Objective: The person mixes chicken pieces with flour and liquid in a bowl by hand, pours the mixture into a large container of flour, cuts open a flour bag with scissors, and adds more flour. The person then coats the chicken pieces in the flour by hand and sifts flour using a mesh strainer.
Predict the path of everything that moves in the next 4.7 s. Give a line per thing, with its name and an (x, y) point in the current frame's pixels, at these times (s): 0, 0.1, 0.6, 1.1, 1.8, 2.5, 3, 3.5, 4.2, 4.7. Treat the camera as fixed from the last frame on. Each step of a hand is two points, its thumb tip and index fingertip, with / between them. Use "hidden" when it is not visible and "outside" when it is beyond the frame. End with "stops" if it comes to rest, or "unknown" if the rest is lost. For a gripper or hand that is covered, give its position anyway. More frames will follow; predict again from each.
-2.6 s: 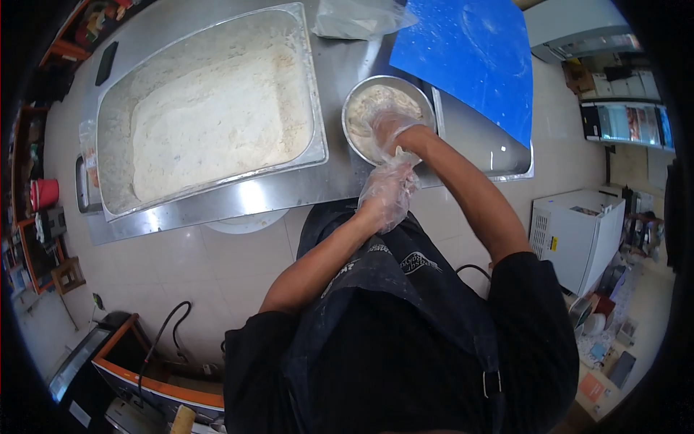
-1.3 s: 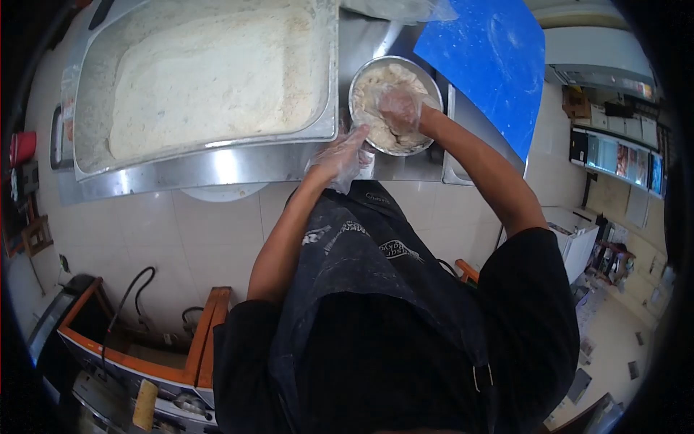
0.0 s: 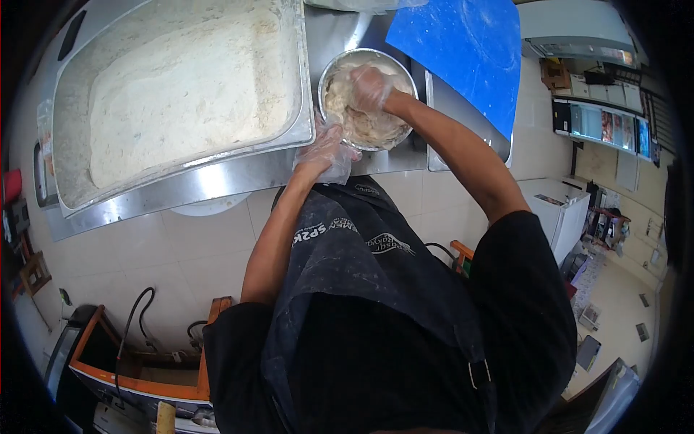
round steel mixing bowl: (368, 100) (367, 99) (366, 98) (366, 97) (370, 100) (369, 97) (367, 97) (366, 96) (368, 131) (274, 88)
battered chicken pieces: (365, 106) (363, 102) (357, 94) (363, 99) (365, 95) (365, 97) (361, 100) (362, 106) (365, 136) (268, 106)
left hand: (350, 138)/(331, 115) (353, 139)/(335, 121) (344, 132)/(340, 125) (338, 122)/(338, 126) (340, 125)/(329, 109) (359, 149)/(349, 130) (358, 128)/(362, 130) (351, 132)/(354, 127) (354, 170)/(350, 160) (256, 181)/(249, 169)
right hand: (352, 97)/(351, 90) (358, 93)/(362, 87) (361, 110)/(362, 97) (348, 106)/(345, 98) (360, 115)/(362, 110) (366, 98)/(368, 93) (360, 103)/(358, 95) (360, 105)/(348, 99) (385, 138)/(376, 118) (272, 119)/(271, 107)

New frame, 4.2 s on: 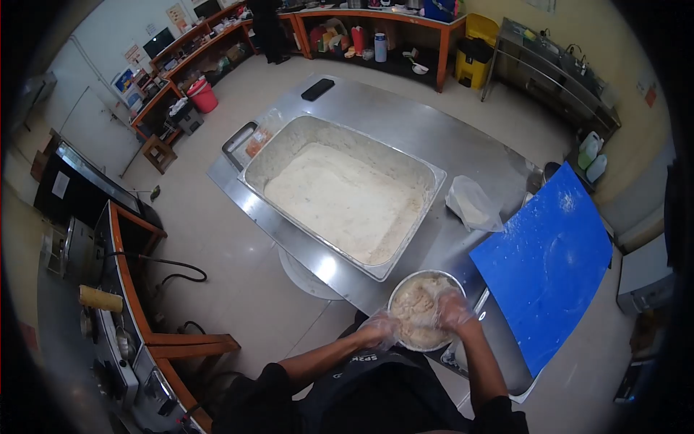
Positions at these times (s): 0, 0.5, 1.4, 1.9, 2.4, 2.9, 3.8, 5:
round steel mixing bowl: (426, 310) (387, 240) (315, 157) (309, 155) (320, 159) (317, 152) (312, 144) (315, 150)
battered chicken pieces: (421, 310) (383, 248) (320, 172) (314, 172) (344, 199) (319, 180) (348, 210) (348, 210)
left hand: (398, 327)/(401, 321) (342, 275)/(345, 267) (287, 175)/(287, 173) (286, 171)/(288, 164) (297, 169)/(298, 165) (291, 161)/(292, 161) (288, 158)/(290, 159) (291, 163)/(291, 158)
right hand: (430, 317)/(435, 303) (373, 251)/(377, 246) (296, 178)/(301, 156) (291, 163)/(299, 157) (313, 185)/(317, 170) (298, 152)/(295, 149) (308, 153)/(310, 147) (323, 180)/(323, 174)

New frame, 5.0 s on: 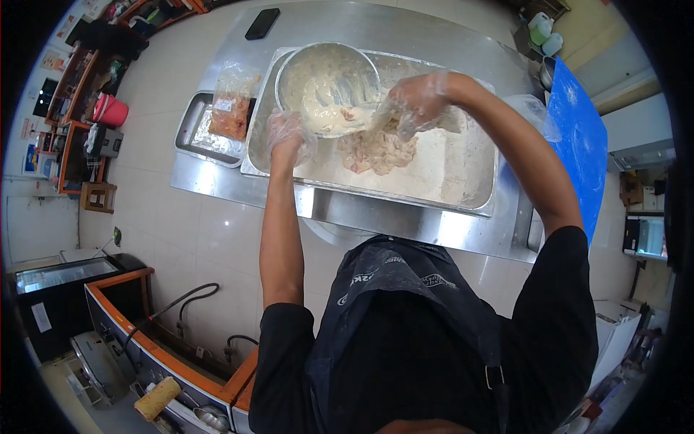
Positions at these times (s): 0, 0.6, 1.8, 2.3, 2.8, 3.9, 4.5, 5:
round steel mixing bowl: (327, 90) (351, 93) (297, 84) (342, 91) (305, 97) (345, 98) (523, 156) (536, 184)
left hand: (300, 119)/(296, 112) (319, 119)/(312, 117) (271, 114)/(267, 110) (301, 116)/(300, 114) (274, 133)/(267, 124) (308, 136)/(307, 128) (495, 177)/(492, 165) (514, 198)/(506, 196)
right hand: (404, 131)/(388, 121) (366, 120)/(361, 113) (400, 118)/(394, 115) (436, 114)/(435, 104) (397, 111)/(396, 105) (493, 101)/(478, 94) (529, 193)/(527, 183) (552, 215)/(552, 203)

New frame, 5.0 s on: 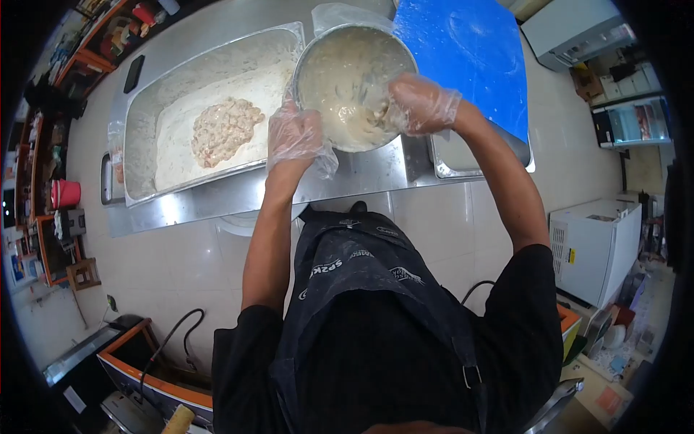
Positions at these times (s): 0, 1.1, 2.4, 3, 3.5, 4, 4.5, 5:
round steel mixing bowl: (356, 88) (165, 148) (345, 149) (345, 149) (345, 149) (364, 158) (363, 1) (270, 13)
left hand: (314, 118)/(310, 120) (137, 196)/(136, 183) (363, 221)/(342, 174) (353, 150)/(362, 137) (353, 127)/(356, 111) (165, 169)/(154, 155) (157, 233)/(154, 231) (176, 157)/(168, 155)
right hand: (402, 113)/(394, 99) (226, 68)/(224, 67) (461, 125)/(402, 106) (373, 125)/(372, 109) (403, 213)/(401, 205) (404, 191)/(399, 187) outside/(412, 3) outside

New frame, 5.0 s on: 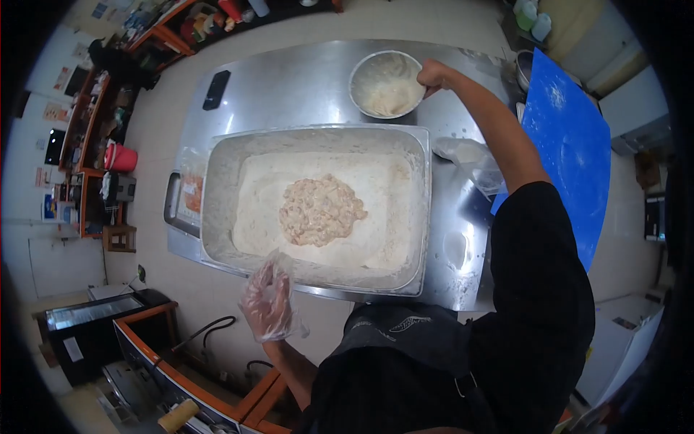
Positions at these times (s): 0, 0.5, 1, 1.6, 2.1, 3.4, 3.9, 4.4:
large clear plastic flour bag: (470, 162) (479, 155) (295, 188) (289, 190) (346, 124) (456, 286) (463, 280) (463, 280)
left hand: (281, 277)/(270, 267) (316, 243)/(323, 230) (235, 154)/(293, 125) (203, 222)/(207, 172) (177, 284)/(177, 249) (434, 363)/(444, 330) (494, 384)/(494, 372) (460, 240)/(453, 233)
right hand: (409, 78)/(419, 80) (499, 125)/(490, 116) (293, 216)/(244, 194) (329, 133)/(335, 105) (351, 146)/(361, 131) (434, 326)/(423, 322) (477, 358)/(475, 354) (377, 407)/(374, 407)

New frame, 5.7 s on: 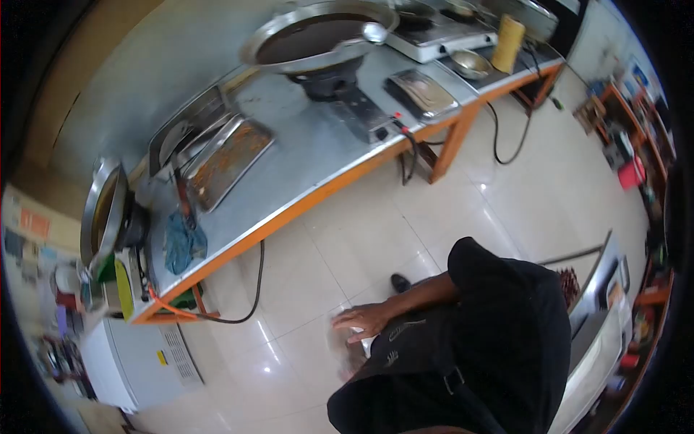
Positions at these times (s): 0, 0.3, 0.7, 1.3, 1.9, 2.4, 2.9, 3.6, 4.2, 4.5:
small sealed flour bag: (342, 345) (383, 265) (518, 188) (543, 122) (577, 131) (603, 150) (635, 204) (641, 256) (645, 250) (645, 250)
steel scissors: hidden hidden hidden hidden (599, 326) (599, 326) (599, 326) (597, 316) (621, 272) (628, 268)
left hand: (349, 354)/(345, 355) (396, 282)/(390, 278) (515, 186)/(511, 180) (550, 127)/(551, 122) (567, 116)/(568, 115) (602, 145)/(603, 148) (635, 200)/(638, 190) (641, 252)/(645, 259) (647, 257)/(646, 261) (647, 258)/(647, 263)
right hand: (350, 337)/(341, 329) (404, 265)/(405, 251) (530, 169)/(529, 176) (560, 120)/(559, 125) (588, 110)/(585, 111) (616, 216)/(616, 222) (626, 269)/(623, 272) (604, 304)/(600, 310) (630, 253)/(627, 274) (635, 256)/(634, 277)

